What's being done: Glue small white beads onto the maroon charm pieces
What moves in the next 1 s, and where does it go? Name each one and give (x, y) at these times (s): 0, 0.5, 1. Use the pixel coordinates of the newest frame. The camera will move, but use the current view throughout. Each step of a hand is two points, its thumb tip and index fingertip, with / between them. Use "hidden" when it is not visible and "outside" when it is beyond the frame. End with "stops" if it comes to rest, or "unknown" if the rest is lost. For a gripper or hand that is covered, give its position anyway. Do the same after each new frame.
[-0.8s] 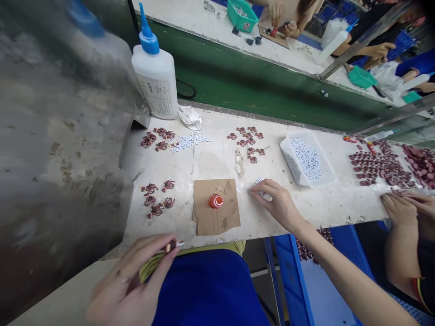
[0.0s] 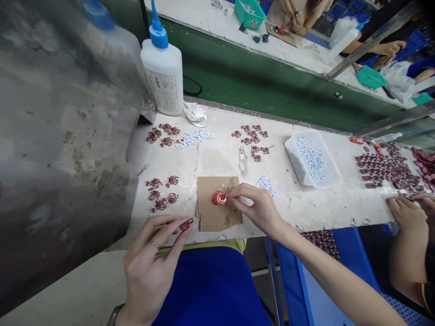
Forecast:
maroon charm piece: (186, 225) (195, 220) (211, 229)
small white bead: (225, 198) (229, 201) (217, 226)
left hand: (183, 231)/(186, 221) (191, 228)/(197, 210) (205, 234)/(214, 227)
right hand: (230, 198)/(225, 200) (234, 205)/(232, 205) (223, 231)/(220, 230)

